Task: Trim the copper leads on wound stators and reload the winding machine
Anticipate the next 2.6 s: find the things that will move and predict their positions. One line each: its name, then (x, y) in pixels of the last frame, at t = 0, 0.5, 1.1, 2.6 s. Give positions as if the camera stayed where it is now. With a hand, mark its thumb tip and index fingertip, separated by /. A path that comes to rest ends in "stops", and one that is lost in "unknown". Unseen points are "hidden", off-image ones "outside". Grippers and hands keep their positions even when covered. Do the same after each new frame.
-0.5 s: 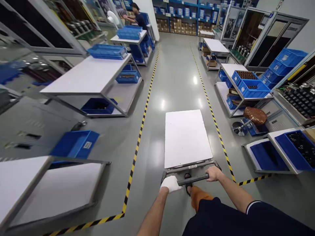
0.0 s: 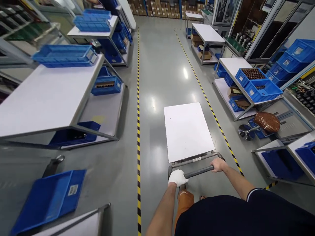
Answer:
white-topped push cart: (188, 133) (176, 96) (171, 66) (163, 27)
right hand: (211, 169)/(212, 165) (191, 121)/(193, 120) (182, 82)/(184, 83) (169, 33)/(170, 35)

